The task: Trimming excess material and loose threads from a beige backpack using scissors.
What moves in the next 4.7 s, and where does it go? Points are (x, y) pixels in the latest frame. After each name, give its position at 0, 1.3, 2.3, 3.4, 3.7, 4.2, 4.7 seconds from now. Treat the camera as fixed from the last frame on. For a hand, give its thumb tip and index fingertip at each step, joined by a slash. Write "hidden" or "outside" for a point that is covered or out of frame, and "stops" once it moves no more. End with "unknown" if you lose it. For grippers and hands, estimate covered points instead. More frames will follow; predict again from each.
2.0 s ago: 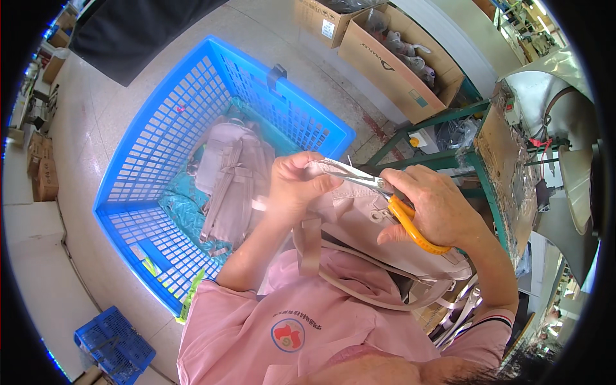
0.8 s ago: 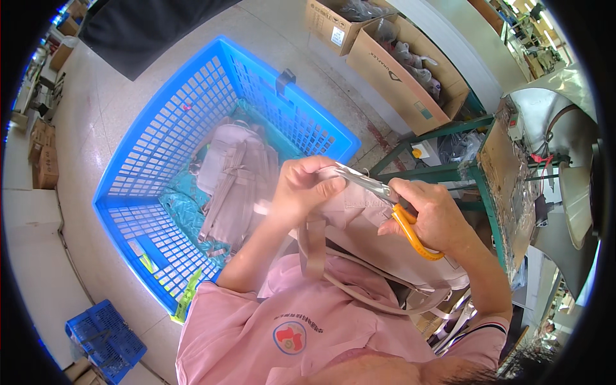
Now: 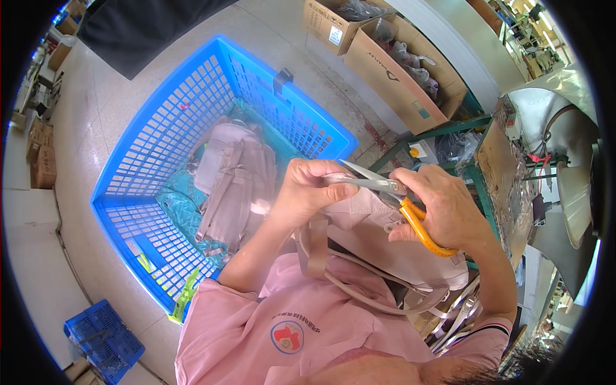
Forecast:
beige backpack: (385, 236) (384, 227) (398, 227) (395, 228) (394, 227) (391, 230) (386, 232)
scissors with yellow and blue handles: (402, 197) (424, 191) (441, 200) (451, 218) (441, 211) (455, 222) (448, 222)
left hand: (356, 193)/(353, 180) (351, 185)/(349, 175) (346, 168)/(342, 159) (338, 172)/(334, 163) (336, 173)/(332, 162) (329, 176)/(326, 162) (317, 175)/(315, 163)
right hand: (390, 237)/(403, 186) (410, 231)/(421, 178) (432, 216)/(440, 182) (442, 246)/(450, 204) (436, 243)/(439, 201) (453, 251)/(454, 211) (448, 256)/(441, 213)

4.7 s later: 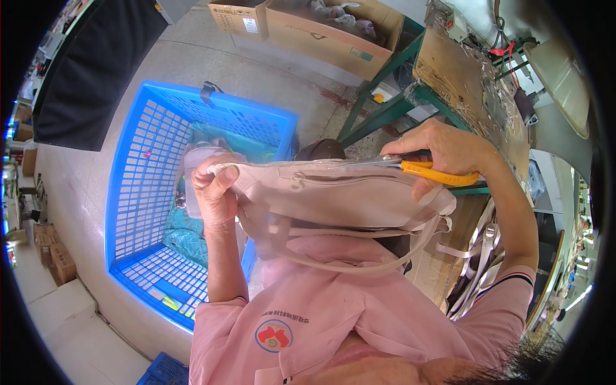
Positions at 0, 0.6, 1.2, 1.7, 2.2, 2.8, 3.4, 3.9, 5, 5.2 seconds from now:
beige backpack: (332, 199) (330, 201) (327, 203) (329, 202) (348, 195) (349, 182) (459, 73) (460, 65) (331, 56) (429, 116)
scissors with yellow and blue handles: (400, 163) (397, 154) (377, 168) (382, 155) (445, 168) (447, 179) (512, 156) (510, 141) (529, 167) (455, 151)
left hand: (232, 174)/(230, 163) (231, 179)/(229, 166) (233, 180)/(230, 165) (234, 177)/(230, 164) (229, 166)/(230, 156) (251, 169)/(246, 159) outside outside (237, 150)/(227, 136) (404, 188)/(410, 175)
right hand: (414, 202)/(389, 155) (411, 194)/(389, 145) (391, 203)/(364, 158) (383, 196)/(372, 145) (434, 194)/(438, 145) (432, 194)/(438, 165) (502, 148)/(509, 142) (503, 133)/(504, 130) (531, 202)/(517, 128) (424, 194)/(458, 122)

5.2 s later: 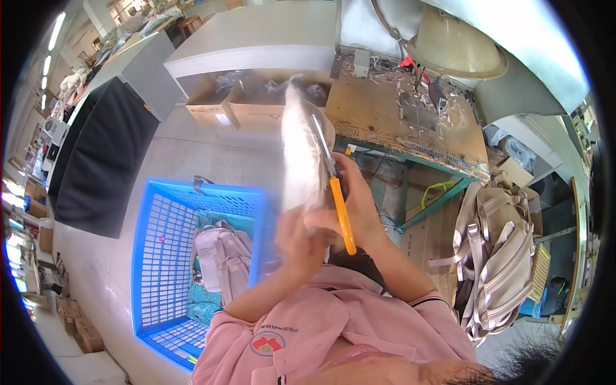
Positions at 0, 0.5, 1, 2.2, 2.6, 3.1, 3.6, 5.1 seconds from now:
beige backpack: (306, 164) (342, 182) (369, 167) (385, 155) (384, 160) (386, 162) (372, 150) (340, 131)
scissors with yellow and blue handles: (333, 179) (444, 183) (470, 195) (464, 207) (461, 215) (461, 219) (458, 206) (447, 133)
left hand: (315, 219)/(310, 208) (280, 161)/(260, 150) (291, 129)/(282, 117) (334, 87)/(323, 81) (337, 95)/(326, 88) (345, 98)/(335, 89) (300, 99)/(294, 91) (261, 98)/(252, 92)
right hand: (311, 217)/(336, 155) (416, 201)/(425, 161) (457, 205)/(456, 175) (451, 213)/(453, 189) (447, 224)/(449, 200) (448, 229)/(450, 203) (445, 208)/(450, 184) (428, 130)/(435, 125)

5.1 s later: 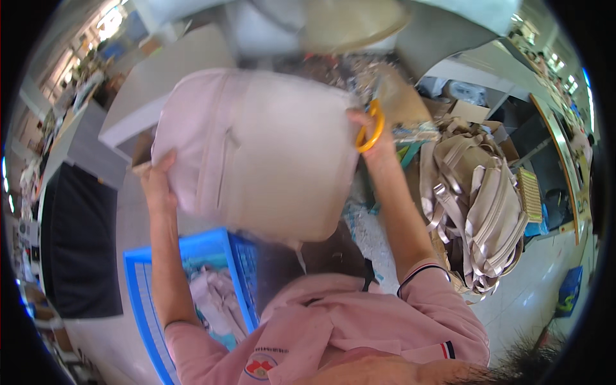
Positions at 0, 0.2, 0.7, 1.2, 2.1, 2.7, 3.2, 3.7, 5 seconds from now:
beige backpack: (258, 154) (271, 170) (172, 231) (248, 208) (312, 153) (318, 154) (306, 153) (311, 153) (347, 189)
scissors with yellow and blue handles: (372, 109) (385, 122) (136, 162) (341, 204) (409, 142) (413, 145) (400, 128) (407, 132) (437, 212)
left hand: (175, 153)/(169, 148) (194, 187)/(178, 177) (273, 191)/(277, 179) (191, 145)/(191, 140) (243, 80)/(239, 82) (251, 78)/(247, 83) (228, 86)/(223, 90) (235, 87)/(231, 92) (338, 117)/(322, 123)
right hand: (351, 115)/(358, 106) (360, 131)/(366, 120) (171, 158)/(165, 131) (327, 224)/(328, 192) (388, 149)/(395, 135) (393, 153)/(399, 137) (379, 135)/(384, 122) (386, 141)/(391, 126) (422, 221)/(423, 210)

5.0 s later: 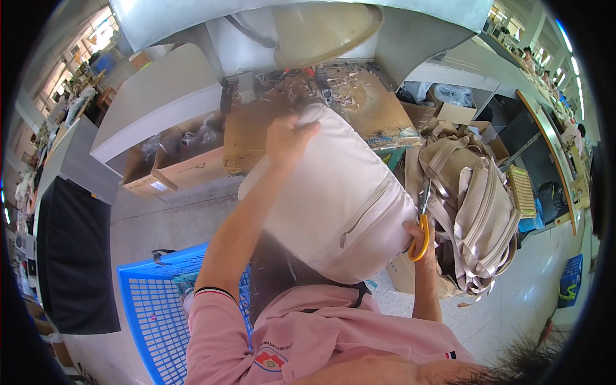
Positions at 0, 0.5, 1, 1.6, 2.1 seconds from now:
beige backpack: (329, 200) (384, 224) hidden hidden hidden
scissors with yellow and blue handles: (423, 218) (479, 236) (470, 212) (460, 189) (481, 198)
left hand: (315, 129)/(301, 135) (335, 166)/(332, 176) (387, 224)/(380, 219) (243, 324)/(245, 322) (256, 295)/(256, 293)
right hand: (408, 227)/(409, 216) (461, 239)/(471, 224) unknown

